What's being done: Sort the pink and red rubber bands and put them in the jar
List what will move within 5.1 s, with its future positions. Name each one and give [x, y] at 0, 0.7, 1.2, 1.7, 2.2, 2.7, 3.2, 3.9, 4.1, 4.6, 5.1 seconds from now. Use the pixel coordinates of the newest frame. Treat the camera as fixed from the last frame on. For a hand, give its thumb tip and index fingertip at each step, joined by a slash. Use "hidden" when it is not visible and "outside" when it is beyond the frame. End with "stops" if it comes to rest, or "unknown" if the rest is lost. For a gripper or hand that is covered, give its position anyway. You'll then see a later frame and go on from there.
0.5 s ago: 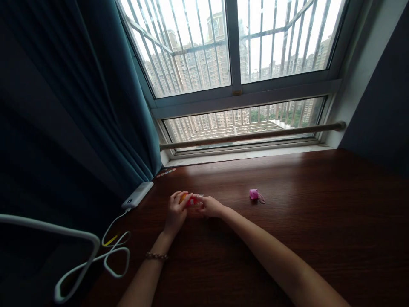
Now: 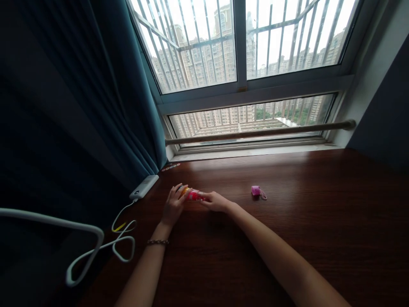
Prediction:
clear plastic jar: [190, 194] [191, 194] [187, 191] [183, 190] [183, 191] [194, 194] [188, 193] [188, 192] [184, 191] [182, 190] [181, 189]
bunch of colorful rubber bands: [192, 194] [196, 195] [198, 195] [204, 199] [203, 200] [201, 200] [197, 199] [198, 199] [199, 202] [200, 203] [198, 206]
right hand: [201, 203]/[197, 199] [201, 200]/[202, 197] [205, 200]/[204, 198] [206, 199]/[206, 191] [203, 199]/[200, 193] [197, 211]/[196, 192] [199, 206]/[194, 199] [200, 202]/[201, 203] [202, 200]/[202, 202] [202, 199]/[202, 201] [201, 201]/[199, 194]

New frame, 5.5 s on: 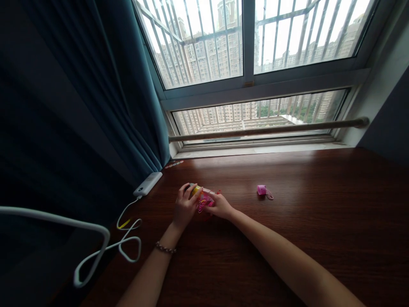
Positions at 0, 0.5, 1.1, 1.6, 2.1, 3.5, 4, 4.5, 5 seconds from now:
clear plastic jar: [197, 192] [195, 191] [194, 191] [188, 188] [186, 187] [185, 182] [187, 183] [190, 189] [195, 190]
left hand: [197, 197]/[203, 188] [190, 196]/[197, 188] [191, 195]/[197, 188] [185, 194]/[193, 187] [186, 196]/[195, 189] [190, 190]/[184, 183] [191, 190]/[185, 184] [189, 189]/[193, 188] [201, 194]/[200, 190]
right hand: [204, 208]/[202, 191] [206, 204]/[200, 198] [205, 200]/[205, 198] [207, 200]/[208, 200] [209, 200]/[207, 192] [209, 195]/[208, 191] [209, 195]/[206, 190] [209, 199]/[205, 189] [205, 207]/[202, 192]

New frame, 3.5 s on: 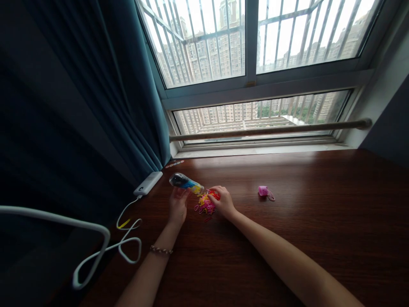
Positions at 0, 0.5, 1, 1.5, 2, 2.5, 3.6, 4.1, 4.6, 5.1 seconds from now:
clear plastic jar: [186, 182] [188, 183] [191, 189] [196, 190] [191, 187] [183, 185] [189, 187] [195, 189] [191, 186] [189, 185]
left hand: [191, 190]/[185, 183] [192, 190]/[186, 184] [190, 189]/[193, 188] [202, 194]/[201, 190] [194, 190]/[194, 188] [188, 190]/[182, 184] [192, 190]/[188, 185] [199, 193]/[197, 188] [192, 190]/[191, 187] [196, 192]/[189, 183]
right hand: [210, 195]/[209, 191] [210, 196]/[207, 191] [210, 199]/[206, 189] [206, 207]/[203, 192] [203, 201]/[202, 196] [207, 198]/[208, 195] [209, 197]/[207, 192] [202, 208]/[202, 191] [203, 200]/[201, 200] [206, 201]/[206, 196]

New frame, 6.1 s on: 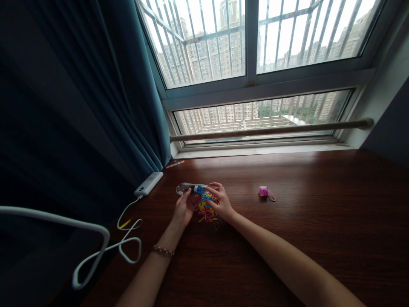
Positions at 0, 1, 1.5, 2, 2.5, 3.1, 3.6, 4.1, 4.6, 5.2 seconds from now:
clear plastic jar: [190, 189] [184, 187] [188, 185] [189, 189] [198, 191] [191, 188] [187, 185] [187, 185] [198, 191] [191, 188]
left hand: [192, 190]/[193, 189] [185, 188]/[184, 187] [195, 192]/[187, 182] [192, 191]/[192, 189] [200, 194]/[199, 189] [194, 191]/[193, 188] [191, 191]/[185, 183] [191, 190]/[185, 182] [199, 194]/[199, 191] [192, 191]/[191, 187]
right hand: [208, 201]/[205, 188] [205, 199]/[205, 199] [211, 197]/[208, 194] [208, 200]/[204, 189] [204, 206]/[203, 194] [206, 197]/[206, 199] [209, 197]/[209, 197] [210, 195]/[208, 194] [203, 206]/[202, 192] [204, 202]/[202, 196]

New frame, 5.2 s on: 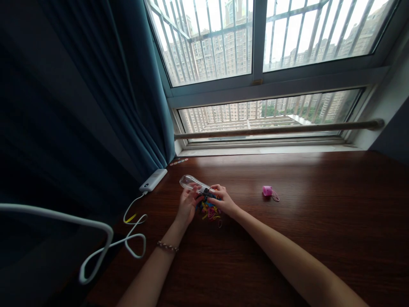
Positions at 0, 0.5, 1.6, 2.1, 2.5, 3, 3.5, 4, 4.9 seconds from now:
clear plastic jar: [195, 185] [194, 184] [185, 183] [182, 184] [183, 184] [200, 188] [225, 203] [225, 203] [236, 207]
pink jar cap with loop: [267, 191] [267, 191] [267, 191] [267, 191] [267, 191] [260, 196] [250, 202] [253, 203] [259, 204]
bunch of colorful rubber bands: [209, 206] [209, 206] [205, 203] [197, 206] [201, 207] [205, 203] stops
left hand: [196, 188]/[196, 184] [197, 188]/[193, 180] [190, 186]/[182, 180] [186, 186]/[179, 180] [187, 186]/[182, 180] [202, 191]/[188, 180] [224, 206]/[214, 196] [221, 205]/[214, 196] [231, 218]/[225, 199]
right hand: [208, 200]/[206, 194] [210, 197]/[210, 194] [208, 201]/[213, 186] [194, 203]/[205, 185] [203, 216]/[217, 193] [250, 191]/[250, 181] [244, 208]/[249, 197] [245, 211]/[247, 197] [256, 196]/[253, 202]

